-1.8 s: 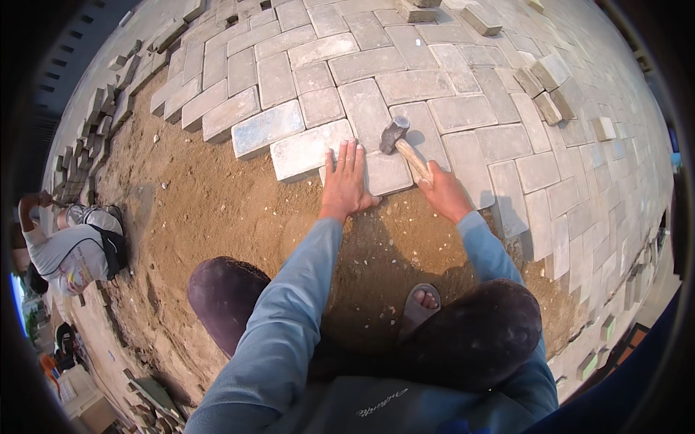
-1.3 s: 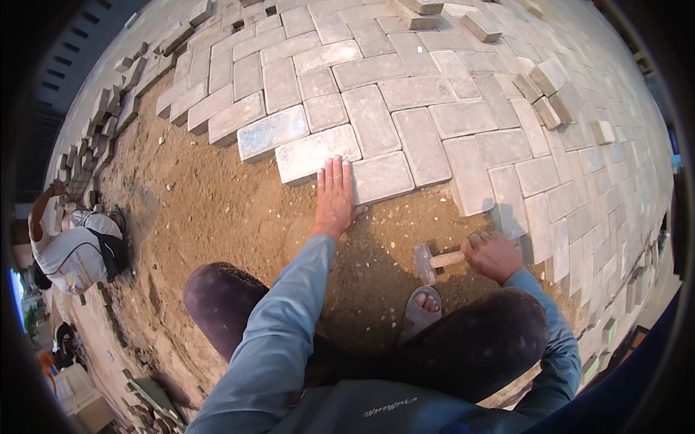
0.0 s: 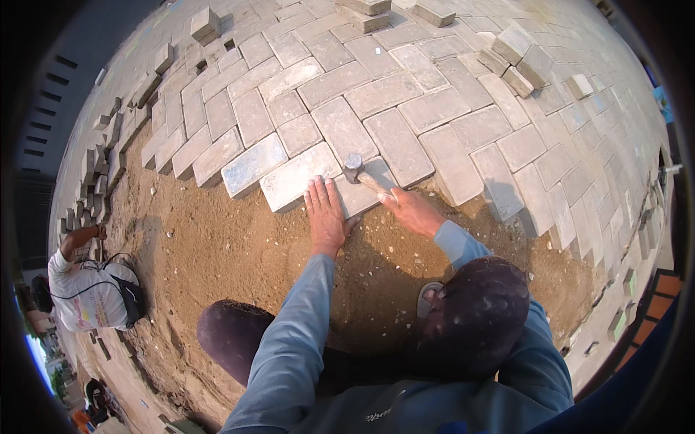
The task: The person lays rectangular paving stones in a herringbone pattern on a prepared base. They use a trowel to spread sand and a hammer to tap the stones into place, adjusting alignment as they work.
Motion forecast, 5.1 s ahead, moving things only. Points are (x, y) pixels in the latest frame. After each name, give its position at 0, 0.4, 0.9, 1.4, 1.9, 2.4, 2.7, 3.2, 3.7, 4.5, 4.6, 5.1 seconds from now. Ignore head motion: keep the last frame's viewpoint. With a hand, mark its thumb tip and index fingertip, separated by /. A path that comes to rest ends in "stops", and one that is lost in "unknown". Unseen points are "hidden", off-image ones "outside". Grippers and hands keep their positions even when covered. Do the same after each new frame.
hammer with wooden handle: (366, 179) (381, 162) (537, 186) (556, 200) (556, 200) (556, 200) (556, 200) (556, 200) (556, 200) (541, 192) (543, 190) (519, 251)
gray rectangular paving stone: (536, 65) (536, 65) (536, 65) (536, 65) (542, 58) (542, 78) (533, 104) (432, 231) (421, 201) stops
left hand: (357, 219)/(327, 180) (355, 216)/(328, 177) (406, 163)/(387, 134) (413, 150)/(389, 128) (415, 155)/(391, 133) (413, 153)/(389, 129) (413, 147)/(391, 124) (418, 267)/(405, 212) (411, 235)/(395, 195) (404, 234)/(387, 198) (406, 231)/(388, 193) (410, 229)/(378, 194)
right hand: (383, 198)/(397, 197) (389, 188)/(402, 195) (535, 207)/(547, 209) (564, 111)/(578, 110) (532, 73)/(549, 66) (536, 71)/(559, 80) (528, 108)/(548, 101) (436, 255)/(416, 212) (452, 209)/(448, 177) (530, 198)/(545, 198) (531, 198)/(545, 201) (521, 267)/(512, 275)

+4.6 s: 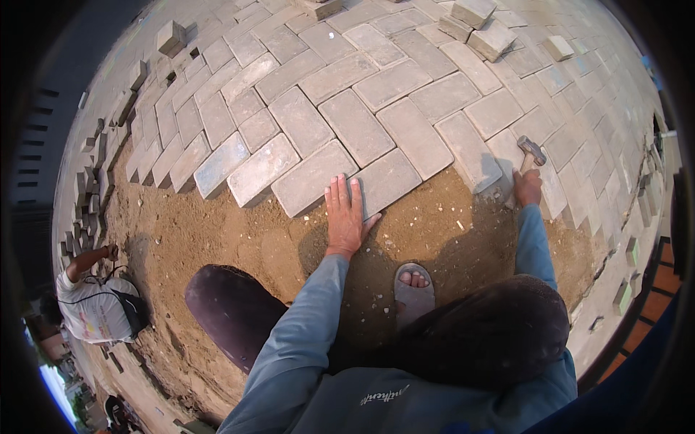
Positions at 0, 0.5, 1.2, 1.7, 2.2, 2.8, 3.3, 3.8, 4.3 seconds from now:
hammer with wooden handle: (528, 162) (504, 229) (413, 191) (401, 175) (557, 178) (571, 163) stops
gray rectangular paving stone: (474, 10) (474, 10) (474, 10) (474, 10) (474, 10) (481, 6) (459, 41) (450, 91) (452, 225)
left hand: (378, 216)/(353, 179) (382, 215)/(343, 182) (385, 215)/(347, 182) (388, 214)/(346, 181) (364, 144)/(330, 142) (366, 157)/(328, 153) (367, 157)/(330, 153) (365, 150)/(327, 147) (413, 234)/(406, 199)
right hand: (515, 171)/(531, 174) (507, 246)/(498, 254) (415, 211)/(426, 204) (406, 195)/(416, 191) (560, 191)/(567, 190) (462, 7)/(495, 15) (475, 81)/(483, 47) (454, 125)/(461, 77) (460, 238)/(437, 209)

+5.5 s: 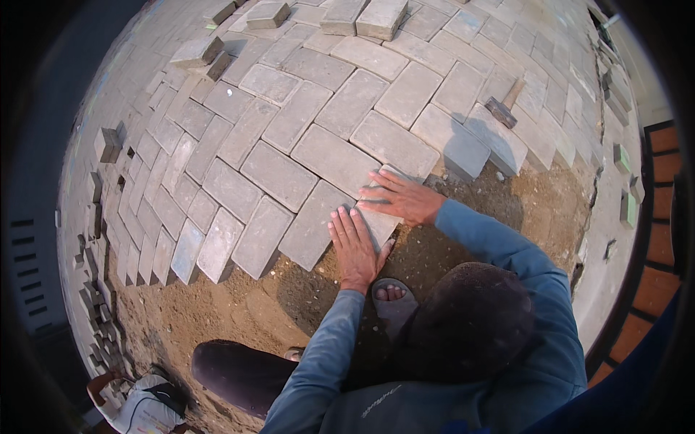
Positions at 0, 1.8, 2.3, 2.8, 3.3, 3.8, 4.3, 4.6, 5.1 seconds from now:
hammer with wooden handle: (506, 105) (394, 160) (402, 190) (460, 238) (433, 222) (444, 227) (498, 309) stops
left hand: (389, 242)/(352, 211) (389, 236)/(348, 204) (389, 239)/(348, 207) (374, 232)/(348, 211) (360, 232)/(335, 214) (361, 228)/(340, 208) (332, 159)/(299, 161) (345, 164)/(308, 164) (346, 170)/(310, 169)
right hand: (399, 217)/(360, 203) (404, 182)/(418, 173) (403, 212)/(418, 202) (446, 250)/(438, 259) (418, 241)/(427, 237) (427, 246)/(431, 247) (499, 238)/(506, 231) (399, 58)/(409, 40) (393, 32)/(396, 19)

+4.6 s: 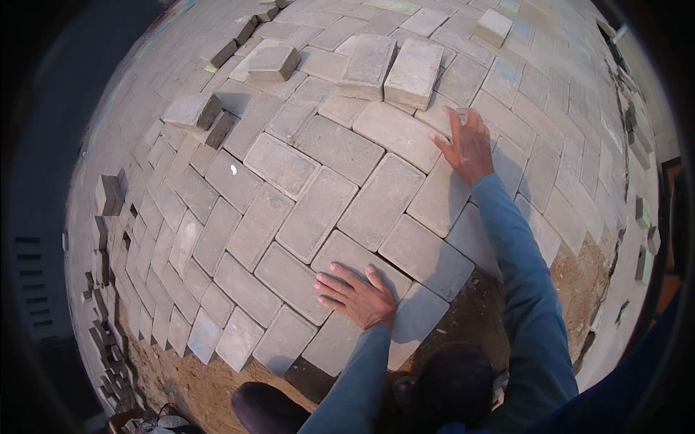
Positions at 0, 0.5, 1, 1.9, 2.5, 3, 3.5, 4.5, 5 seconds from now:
hammer with wooden handle: (507, 410) (507, 410) (507, 410) (507, 410) (507, 410) (507, 410) (507, 410) (508, 326) (503, 326)
gray rectangular paving stone: (415, 73) (420, 75) (428, 109) (475, 321) (459, 306) (462, 307) stops
left hand: (370, 269)/(330, 268) (371, 275)/(331, 273) (362, 271)/(322, 269) (306, 355)/(292, 339) (353, 385)/(339, 366) (370, 383)/(358, 362) (428, 346)/(425, 324) (460, 339)/(437, 307) (455, 338)/(430, 307)
right hand: (436, 137)/(447, 113) (426, 96)/(429, 77) (418, 114)/(437, 80) (471, 319)/(496, 296) (451, 294)/(491, 285) (451, 295)/(489, 290) (468, 316)/(486, 300) (487, 307)/(496, 297) (474, 307)/(485, 296)

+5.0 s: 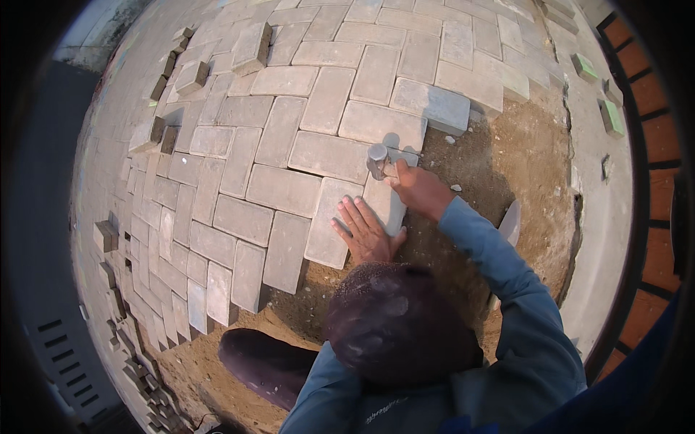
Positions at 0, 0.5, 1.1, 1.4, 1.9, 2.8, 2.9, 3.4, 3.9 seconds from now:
hammer with wooden handle: (386, 166) (443, 197) (420, 176) (433, 191) (481, 318) hidden hidden hidden (524, 306)
gray rectangular paving stone: (252, 48) (252, 48) (252, 48) (252, 48) (252, 48) (250, 45) (249, 45) (266, 95) (302, 148)
left hand: (402, 230)/(355, 201) (398, 230)/(350, 202) (396, 235)/(349, 203) (401, 235)/(355, 201) (285, 177)/(262, 173) (248, 193)/(224, 199) (248, 194)/(225, 200) (245, 192)/(223, 197) (240, 187)/(219, 194)
right hand: (391, 183)/(401, 171) (442, 193)/(439, 200) (409, 195)/(420, 189) (420, 209)/(426, 200) (485, 313)/(493, 308) (237, 64)/(263, 36) (239, 67)/(262, 38) (288, 137)/(277, 95) (303, 179)/(299, 127)

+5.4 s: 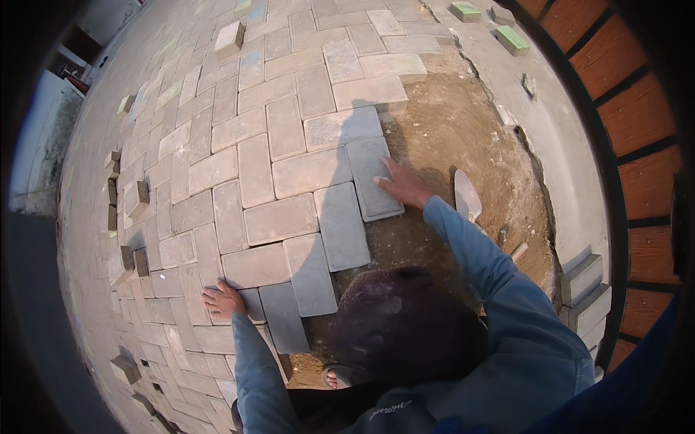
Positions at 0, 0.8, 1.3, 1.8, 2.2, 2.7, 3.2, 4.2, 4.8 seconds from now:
hammer with wooden handle: (516, 254) (484, 288) (451, 207) (371, 137) (360, 148) (391, 156) (409, 161) (385, 169) hidden
left hand: (215, 282)/(199, 292) (381, 224)/(338, 193) (382, 224)/(332, 199) unknown
right hand: (378, 182)/(389, 158) (488, 296)/(496, 268) (457, 236)/(459, 231) (380, 162)/(389, 160) (378, 167)/(388, 164) (406, 171)/(408, 179) (415, 180)/(419, 186) (402, 188)/(404, 182) (319, 276)/(317, 256)

